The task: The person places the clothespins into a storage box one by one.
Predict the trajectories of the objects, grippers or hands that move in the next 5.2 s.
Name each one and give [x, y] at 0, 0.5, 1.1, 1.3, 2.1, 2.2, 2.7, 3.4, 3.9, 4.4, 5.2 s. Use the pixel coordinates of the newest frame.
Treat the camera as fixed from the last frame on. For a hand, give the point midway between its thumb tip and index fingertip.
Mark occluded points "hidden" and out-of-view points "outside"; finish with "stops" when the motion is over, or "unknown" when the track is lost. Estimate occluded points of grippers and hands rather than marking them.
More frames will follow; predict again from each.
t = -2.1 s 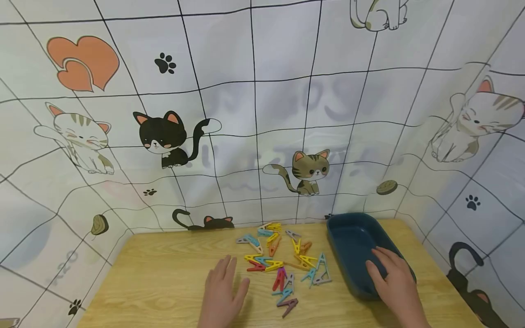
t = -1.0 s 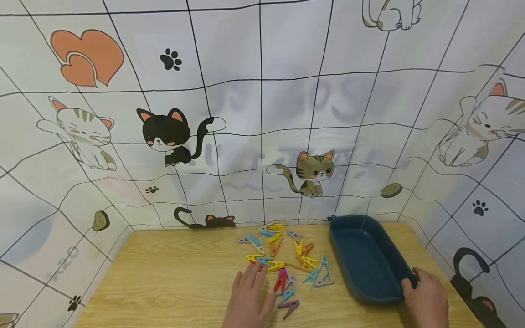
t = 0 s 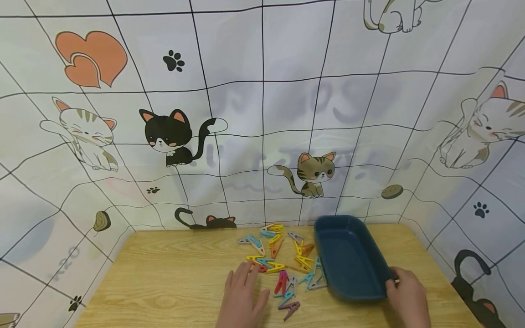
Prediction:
dark blue plastic storage box: [351, 258] [338, 258] [324, 257] [323, 257] [334, 256] stops
left hand: [266, 277] [257, 273] [252, 272] [251, 272] [261, 269] [263, 269] [270, 279] [276, 293] [275, 295] [273, 293] [286, 290]
right hand: [395, 274] [380, 272] [363, 274] [361, 274] [373, 270] [373, 271] [375, 275] [375, 281] stops

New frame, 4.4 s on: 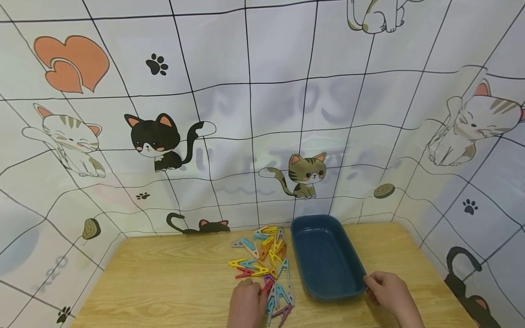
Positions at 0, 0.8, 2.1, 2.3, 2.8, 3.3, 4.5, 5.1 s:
red clothespin: [267, 287] [280, 282] [321, 282] [321, 282] [324, 286] stops
left hand: [267, 296] [280, 293] [318, 288] [320, 287] [311, 286] [286, 284] [266, 306] [263, 317]

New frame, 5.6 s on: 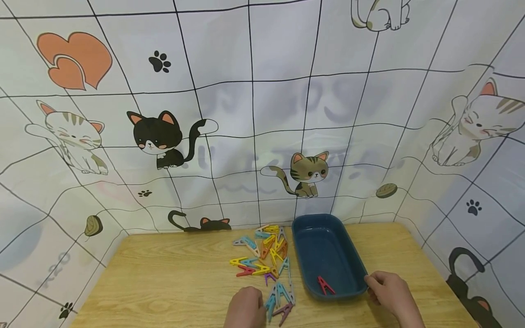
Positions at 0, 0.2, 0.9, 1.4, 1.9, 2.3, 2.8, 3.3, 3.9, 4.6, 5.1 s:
light blue clothespin: [271, 304] [271, 304] [279, 295] [304, 295] [323, 283] [328, 288] [322, 289] [316, 290] stops
left hand: [264, 314] [264, 313] [275, 304] [298, 304] [321, 294] [326, 295] [324, 293] [305, 289] [281, 294] [278, 313] [277, 318]

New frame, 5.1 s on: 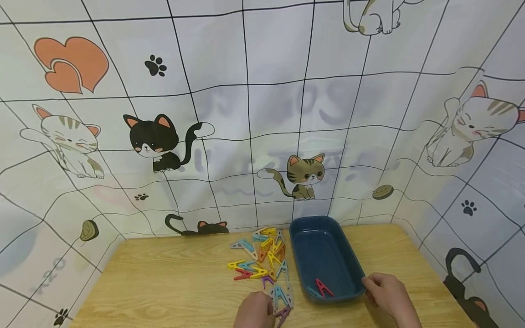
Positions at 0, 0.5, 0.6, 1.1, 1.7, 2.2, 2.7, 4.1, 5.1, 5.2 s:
mauve clothespin: [283, 314] [282, 313] [283, 312] [292, 294] [309, 286] [314, 284] [307, 278] stops
left hand: [275, 322] [274, 317] [274, 315] [286, 302] [306, 296] [314, 292] [306, 290] [268, 305] stops

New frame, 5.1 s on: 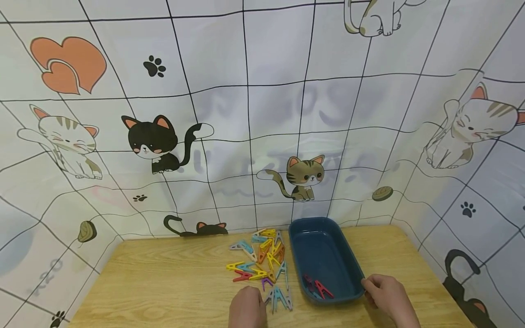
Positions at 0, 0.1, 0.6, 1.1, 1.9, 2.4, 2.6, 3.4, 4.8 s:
gray clothespin: [272, 297] [272, 297] [277, 293] [292, 289] [316, 286] [319, 293] stops
left hand: [264, 309] [265, 308] [273, 298] [289, 296] [312, 292] [310, 292] [300, 289] [277, 293] [275, 314]

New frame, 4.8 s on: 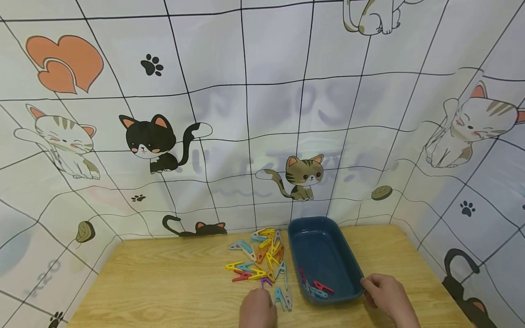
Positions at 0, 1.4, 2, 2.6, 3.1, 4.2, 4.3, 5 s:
light blue clothespin: [280, 297] [293, 277] [309, 279] [324, 274] stops
left hand: [275, 314] [291, 290] [306, 289] [303, 288] [282, 285] [267, 283] [267, 284] [264, 292]

